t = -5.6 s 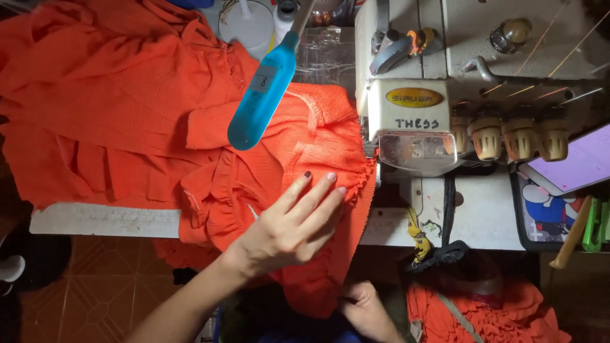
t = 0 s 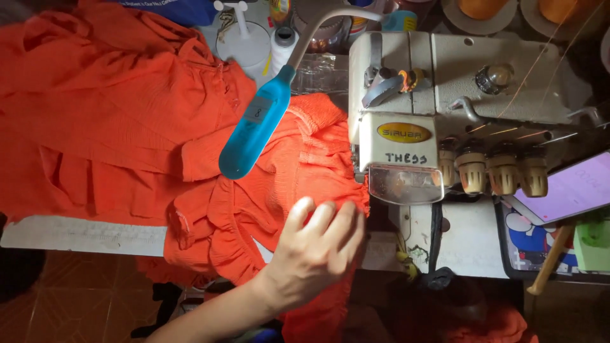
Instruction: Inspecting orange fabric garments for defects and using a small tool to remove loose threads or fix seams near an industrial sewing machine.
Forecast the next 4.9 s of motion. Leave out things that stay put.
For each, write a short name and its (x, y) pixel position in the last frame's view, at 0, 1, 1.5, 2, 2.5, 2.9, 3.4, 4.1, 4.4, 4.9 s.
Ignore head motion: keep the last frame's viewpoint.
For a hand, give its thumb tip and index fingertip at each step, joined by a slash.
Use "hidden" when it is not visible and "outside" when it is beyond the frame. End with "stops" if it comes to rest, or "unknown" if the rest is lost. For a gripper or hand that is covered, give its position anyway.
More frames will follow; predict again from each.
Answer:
orange ruffled garment with straps: (286, 200) (298, 187) (295, 186) (287, 187) (297, 182) (289, 180) (290, 183) (295, 179) (299, 190) (291, 180)
left hand: (355, 218)/(358, 211) (317, 210)/(329, 193) (365, 200)/(364, 203) (350, 200)/(366, 181) (331, 212)/(315, 197) (362, 205)/(360, 203) (364, 206)/(368, 195) (366, 236)/(355, 206) (322, 180)/(334, 175) (358, 196)/(359, 192)

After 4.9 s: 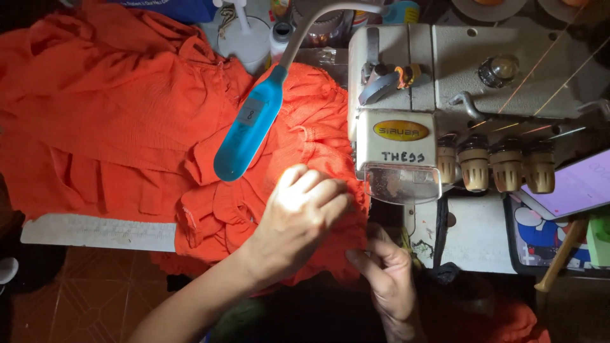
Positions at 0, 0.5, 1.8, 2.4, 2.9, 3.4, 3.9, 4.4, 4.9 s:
orange ruffled garment with straps: (281, 181) (276, 183) (277, 177) (277, 173) (277, 179) (278, 173) (297, 189) (304, 204) (295, 201)
left hand: (345, 198)/(347, 194) (352, 212)/(360, 192) (346, 208)/(354, 197) (353, 199)/(356, 197) (356, 203)/(363, 182) (340, 217)/(349, 204) (279, 202)/(273, 155) (289, 200)/(277, 172) (314, 269)/(309, 248)
right hand: (347, 252)/(344, 245) (349, 252)/(345, 239) (352, 224)/(355, 232) (359, 222)/(355, 234) (366, 216)/(358, 230) (371, 216)/(357, 223) (355, 299)/(353, 286) (347, 268)/(356, 238) (344, 290)/(350, 294)

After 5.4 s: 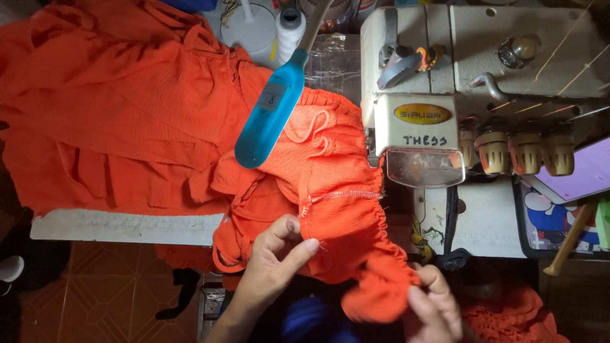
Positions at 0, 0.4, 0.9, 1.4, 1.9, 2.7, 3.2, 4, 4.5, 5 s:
orange ruffled garment with straps: (310, 195) (307, 181) (297, 176) (304, 175) (298, 186) (309, 198) (306, 194) (296, 196) (291, 180) (300, 195)
left hand: (315, 241)/(313, 243) (298, 205)/(304, 197) (365, 200)/(373, 190) (367, 192)/(366, 192) (370, 187)/(380, 165) (287, 220)/(275, 160) (268, 241)/(278, 224) (317, 250)/(331, 232) (296, 213)/(300, 194) (333, 160)/(317, 123)
right hand: (417, 293)/(411, 285) (354, 261)/(336, 258) (353, 238)/(340, 242) (371, 260)/(363, 274) (383, 245)/(389, 273) (361, 280)/(314, 271) (366, 281)/(359, 271) (356, 273)/(345, 265) (346, 243)/(340, 225) (359, 270)/(353, 258)

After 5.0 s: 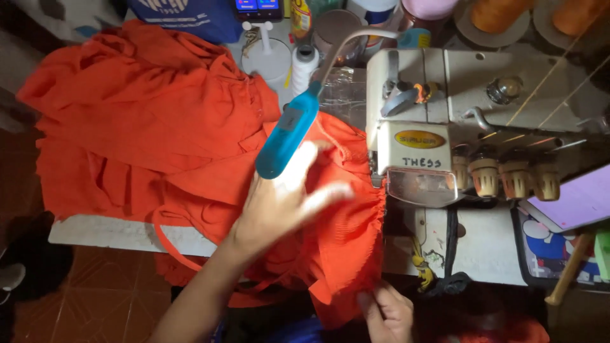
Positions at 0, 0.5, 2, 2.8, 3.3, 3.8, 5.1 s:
orange ruffled garment with straps: (310, 214) (320, 214) (313, 205) (303, 203) (302, 190) (303, 185) (308, 199)
left hand: (343, 183)/(329, 149) (342, 180)/(331, 162) (349, 148)/(350, 137) (316, 238)/(323, 240) (327, 220)/(331, 191) (319, 224)/(315, 215) (315, 250)/(345, 254)
right hand: (362, 292)/(357, 280) (366, 304)/(380, 294) (379, 226)/(371, 248) (361, 295)/(368, 300) (344, 269)/(342, 264) (344, 278)/(342, 282) (358, 320)/(351, 308)

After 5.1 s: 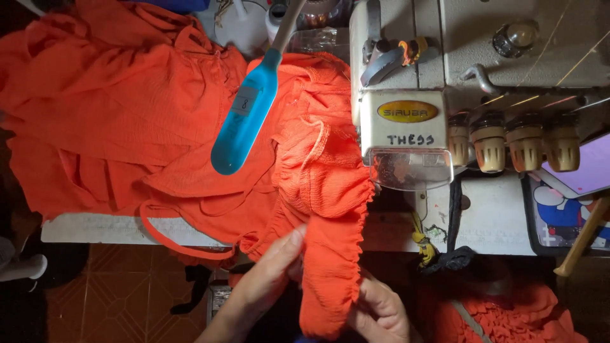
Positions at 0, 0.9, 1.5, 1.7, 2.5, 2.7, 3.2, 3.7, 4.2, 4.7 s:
orange ruffled garment with straps: (291, 181) (290, 173) (293, 180) (285, 178) (281, 179) (280, 173) (288, 172) (284, 175) (279, 172) (300, 199)
left hand: (302, 235)/(336, 236) (296, 253)/(284, 256) (297, 242)/(294, 224) (343, 233)/(368, 219) (341, 190)/(367, 170) (328, 202)/(337, 193) (364, 221)/(363, 213) (354, 193)/(358, 179) (314, 176)/(331, 160) (242, 215)/(237, 191)
right hand: (349, 305)/(342, 294) (321, 240)/(318, 238) (340, 298)/(336, 296) (352, 307)/(345, 311) (371, 270)/(356, 270) (370, 262)/(359, 271) (372, 266)/(364, 265) (367, 250)/(361, 264) (374, 227)/(372, 246) (333, 308)/(303, 302)

